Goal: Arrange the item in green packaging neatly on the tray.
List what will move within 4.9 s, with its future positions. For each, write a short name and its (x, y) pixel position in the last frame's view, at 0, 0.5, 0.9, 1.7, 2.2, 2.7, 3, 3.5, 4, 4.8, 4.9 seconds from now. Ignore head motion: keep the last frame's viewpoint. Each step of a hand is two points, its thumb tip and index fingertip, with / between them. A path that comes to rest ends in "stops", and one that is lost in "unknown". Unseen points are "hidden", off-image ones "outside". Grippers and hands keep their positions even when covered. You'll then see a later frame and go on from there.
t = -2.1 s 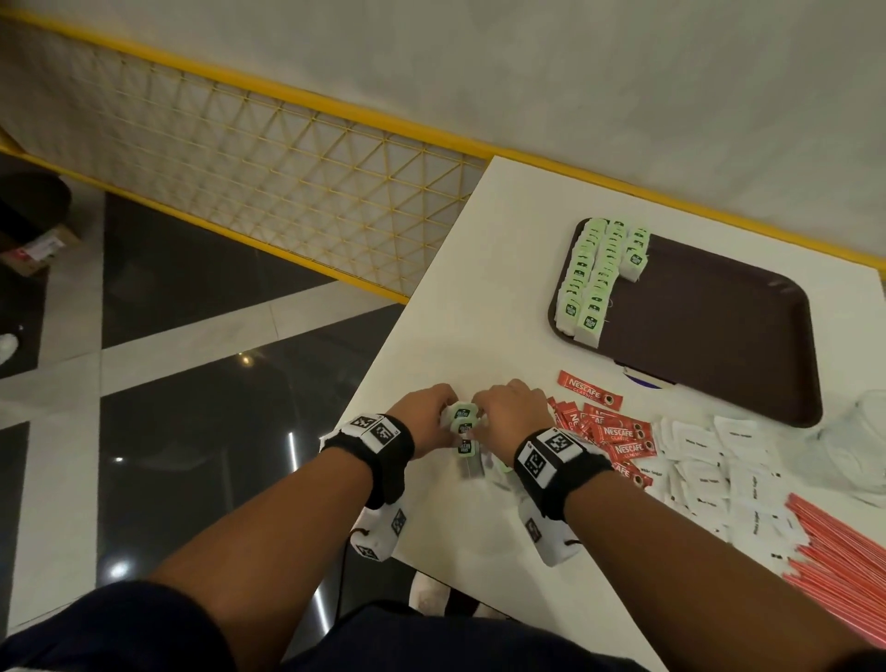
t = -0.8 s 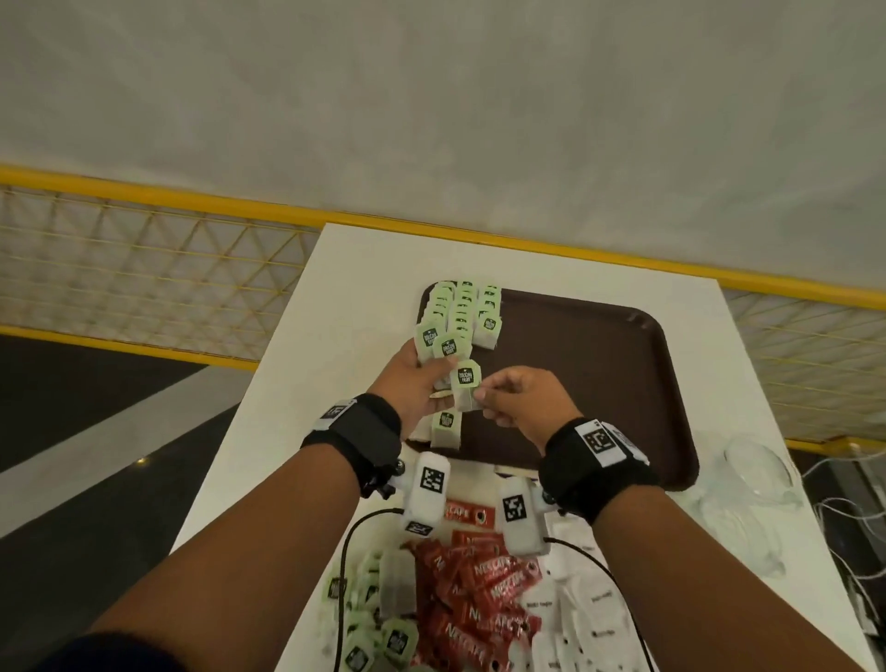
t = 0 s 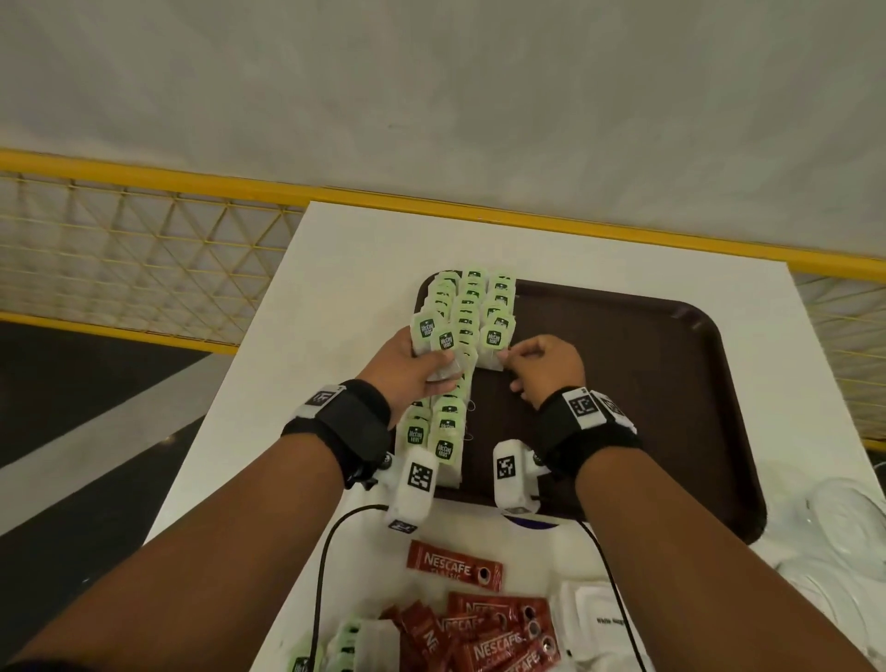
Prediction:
bunch of green-tagged tea bags: (438, 342) (446, 337) (442, 339) (448, 359) (432, 360) (434, 359) (441, 353) (441, 362) (451, 369) (440, 398) (445, 401)
green-tagged tea bag: hidden (474, 348) (496, 358) (491, 359) (489, 368) (488, 369) hidden hidden hidden hidden hidden
green-tagged tea bag: hidden hidden hidden hidden hidden hidden (464, 359) (486, 385) hidden hidden hidden
left hand: (453, 351)/(457, 330) (475, 360)/(478, 329) (448, 342)/(457, 339) (459, 361)/(469, 353) (431, 363)/(447, 350) (433, 363)/(448, 352) (461, 367)/(463, 346) (442, 361)/(454, 356) (471, 384)/(468, 370) (432, 390)/(448, 394) (443, 400)/(453, 403)
right hand: (501, 351)/(510, 355) (485, 352)/(488, 347) (508, 362)/(509, 365) (498, 369)/(501, 372) (492, 364)/(507, 365) (512, 340)/(513, 331) (473, 366)/(476, 368) (493, 391)/(499, 396) (478, 392)/(481, 396) (467, 384)/(467, 405) (464, 380)/(461, 407)

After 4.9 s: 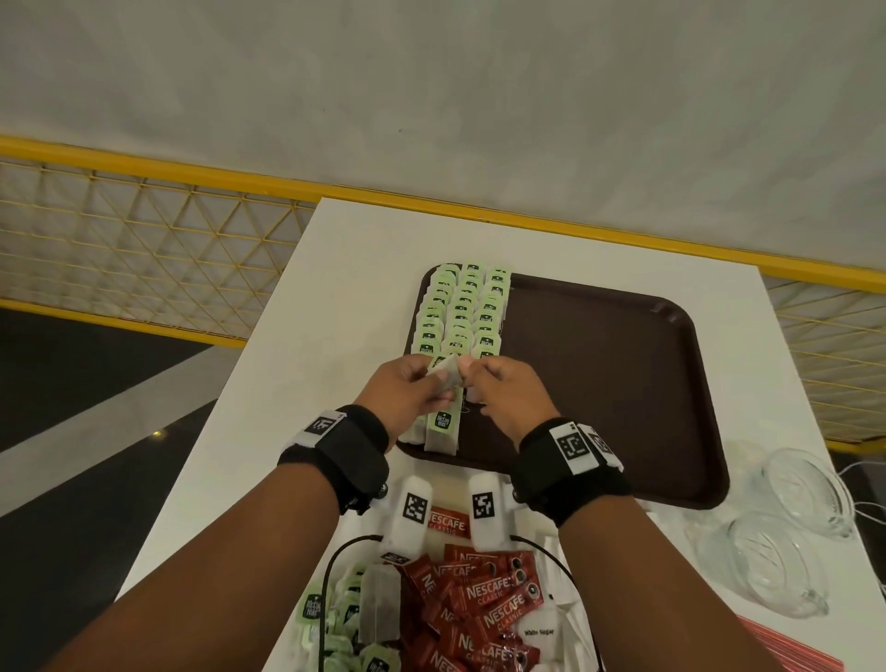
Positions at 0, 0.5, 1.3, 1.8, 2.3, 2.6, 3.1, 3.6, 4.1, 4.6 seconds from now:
bunch of green-tagged tea bags: (446, 374) (455, 393) (478, 397) (474, 405) (474, 405) (474, 405) (474, 405) (474, 405) hidden hidden
bunch of green-tagged tea bags: hidden hidden (305, 631) (305, 631) (304, 632) (301, 640) (253, 609) (361, 501) (394, 418) (403, 397)
green-tagged tea bag: hidden hidden hidden hidden hidden hidden (298, 595) (405, 498) (479, 412) (479, 389)
left hand: (444, 373)/(453, 376) (457, 410)/(452, 365) (402, 409)/(398, 387) (320, 542)/(322, 530) (320, 650)/(323, 582) (318, 636)/(321, 596) (273, 590)/(280, 573) (385, 491)/(396, 466) (411, 419)/(409, 399) (418, 404)/(416, 384)
right hand: (464, 354)/(460, 380) (463, 381)/(465, 383) (489, 378)/(497, 393) (404, 551)/(417, 555) (367, 636)/(367, 606) (365, 627)/(364, 600) (316, 615)/(334, 601) (418, 518)/(424, 510) (495, 421)/(495, 422) (489, 396)/(492, 397)

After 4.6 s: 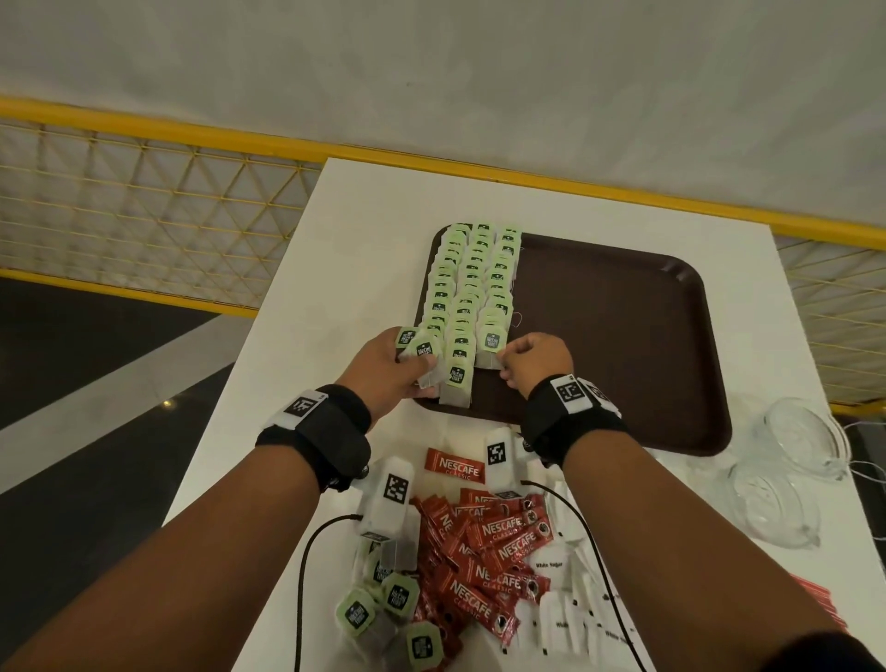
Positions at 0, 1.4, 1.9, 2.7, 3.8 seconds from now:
bunch of green-tagged tea bags: (419, 351) (447, 365) (483, 374) (482, 398) (472, 415)
bunch of green-tagged tea bags: (383, 554) (383, 554) (383, 554) (383, 554) (353, 560)
left hand: (433, 359)/(430, 341) (445, 373)/(435, 337) (458, 380)/(446, 336) (378, 438)/(381, 427) (372, 544)/(361, 524)
right hand: (500, 353)/(503, 354) (501, 351)/(507, 363) (491, 364)/(497, 366) (476, 409)/(493, 419) (430, 528)/(446, 537)

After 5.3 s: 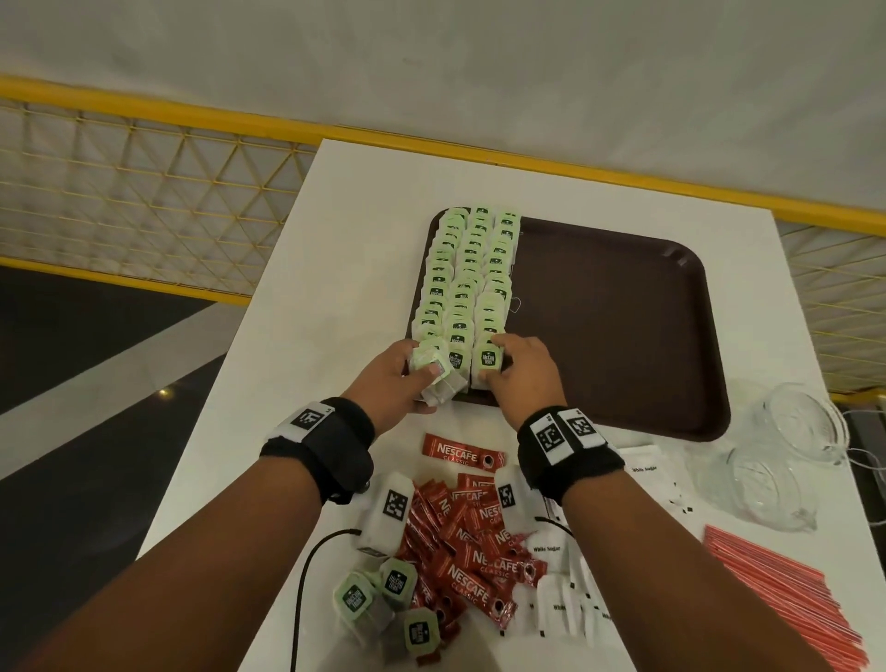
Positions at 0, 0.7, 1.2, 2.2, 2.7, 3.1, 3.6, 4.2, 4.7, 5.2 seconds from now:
bunch of green-tagged tea bags: (436, 371) (426, 359) (421, 358) (409, 364) (405, 368) (403, 360) (423, 361) (421, 354) (426, 352) (413, 348)
green-tagged tea bag: hidden hidden hidden hidden hidden hidden hidden (431, 359) (444, 360) (454, 359)
left hand: (437, 366)/(436, 352) (427, 355)/(426, 346) (422, 354)/(421, 347) (408, 361)/(410, 352) (405, 363)/(405, 354) (403, 356)/(402, 348) (433, 363)/(425, 350) (418, 366)/(416, 346) (432, 362)/(424, 345) (406, 351)/(412, 344)
right hand: (487, 371)/(493, 337) (487, 279)/(497, 281) (492, 275)/(506, 264) (490, 352)/(480, 313) (462, 373)/(442, 355) (461, 354)/(448, 335) (435, 376)/(446, 371) (488, 358)/(495, 366) (457, 357)/(463, 360) (461, 364)/(469, 364)

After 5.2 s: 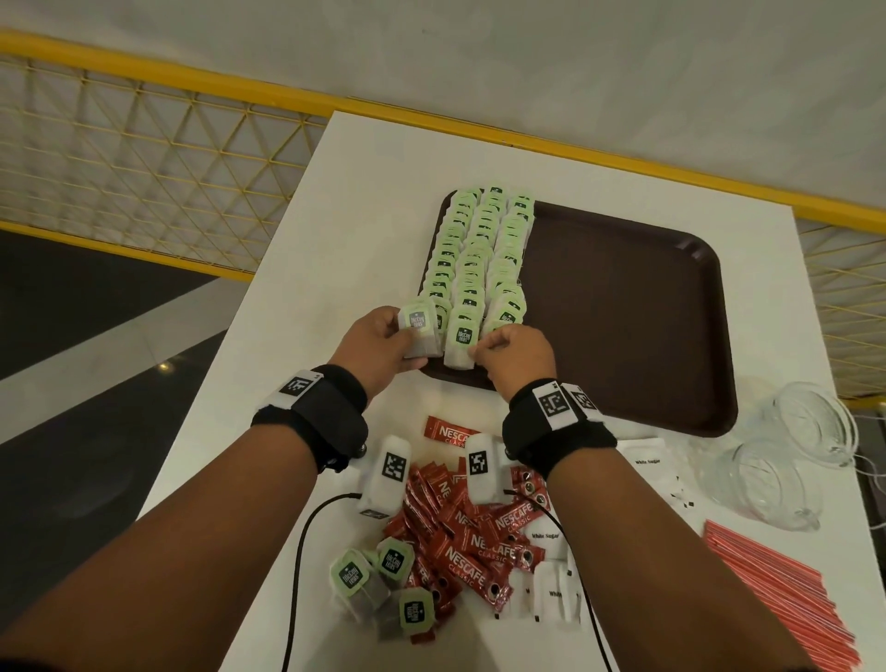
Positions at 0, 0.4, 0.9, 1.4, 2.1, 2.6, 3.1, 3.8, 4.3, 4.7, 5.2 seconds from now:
bunch of green-tagged tea bags: (419, 328) (432, 328) (436, 340) stops
green-tagged tea bag: hidden (447, 345) (491, 353) (493, 355) (493, 355) (493, 355) (493, 355) (493, 355) (493, 355) (493, 355) hidden
green-tagged tea bag: (357, 582) (357, 582) (357, 582) (357, 582) (357, 582) (357, 582) (360, 574) (392, 618) (392, 619) (412, 547) (413, 379)
green-tagged tea bag: (393, 561) (393, 561) (393, 561) (393, 561) (393, 561) (393, 561) (390, 562) (439, 557) (448, 558) (499, 492) (501, 360)
green-tagged tea bag: (411, 612) (411, 612) (411, 612) (411, 612) (411, 612) (411, 612) (411, 612) (418, 615) (415, 613) (436, 536) (440, 373)
left hand: (412, 331)/(419, 325) (440, 345)/(430, 335) (426, 337)/(422, 339) (425, 338)/(421, 321) (420, 327)/(417, 330) (375, 507)/(362, 484) (362, 586)/(354, 543) (389, 625)/(384, 627) (394, 620)/(388, 615) (412, 552)/(411, 540) (426, 383)/(414, 376)
right hand: (468, 347)/(476, 348) (453, 348)/(459, 350) (500, 348)/(516, 339) (502, 299)/(516, 299) (525, 293)/(537, 285) (416, 511)/(422, 499) (387, 560)/(389, 543) (441, 556)/(447, 542) (450, 554)/(457, 543) (497, 489)/(499, 487) (506, 363)/(512, 347)

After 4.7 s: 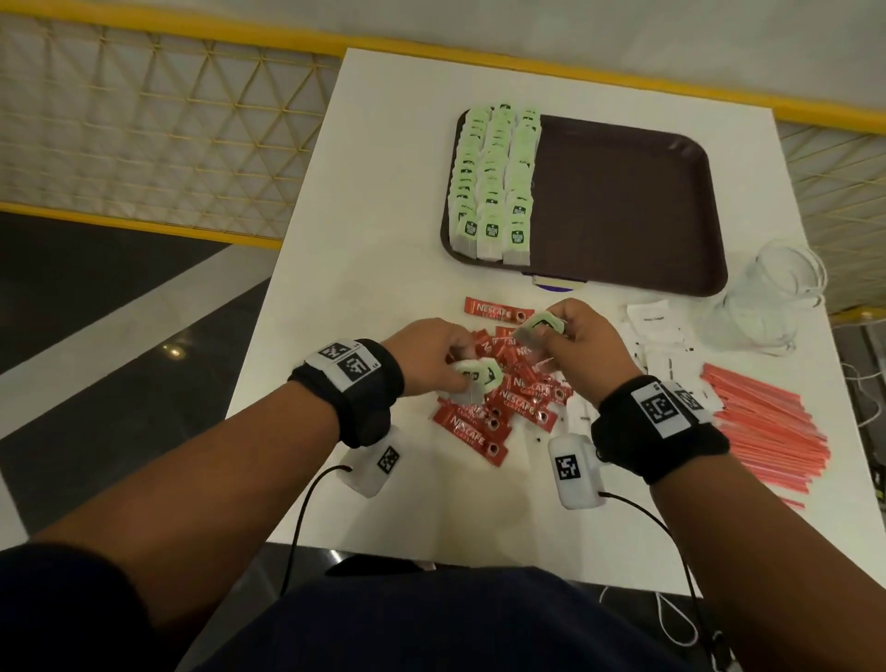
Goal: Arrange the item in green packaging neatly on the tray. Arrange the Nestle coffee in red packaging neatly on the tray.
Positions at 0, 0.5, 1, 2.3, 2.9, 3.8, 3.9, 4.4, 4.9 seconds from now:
green-tagged tea bag: (471, 377) (455, 254) (466, 236) stops
green-tagged tea bag: (537, 330) (526, 243) (517, 241) hidden hidden hidden hidden hidden hidden
green-tagged tea bag: (487, 374) (476, 252) (487, 233) (500, 236) (516, 245) stops
red Nescafe sachet: hidden hidden hidden hidden hidden (477, 339) (476, 338) (469, 333) (504, 286)
red Nescafe sachet: hidden hidden hidden hidden hidden (533, 350) (529, 349) (528, 346) (550, 314)
left hand: (470, 384)/(469, 373) (466, 258)/(456, 252) (483, 236)/(473, 231) (467, 226)/(470, 222) (465, 235)/(452, 219) (485, 352)/(481, 320) (483, 351)/(481, 319) (476, 340)/(477, 324) (554, 287)/(536, 261)
right hand: (536, 326)/(538, 325) (530, 244)/(534, 232) (521, 223)/(528, 213) (516, 230)/(518, 236) (531, 245)/(537, 245) (539, 369)/(523, 319) (534, 368)/(519, 326) (530, 363)/(531, 349) (550, 333)/(554, 318)

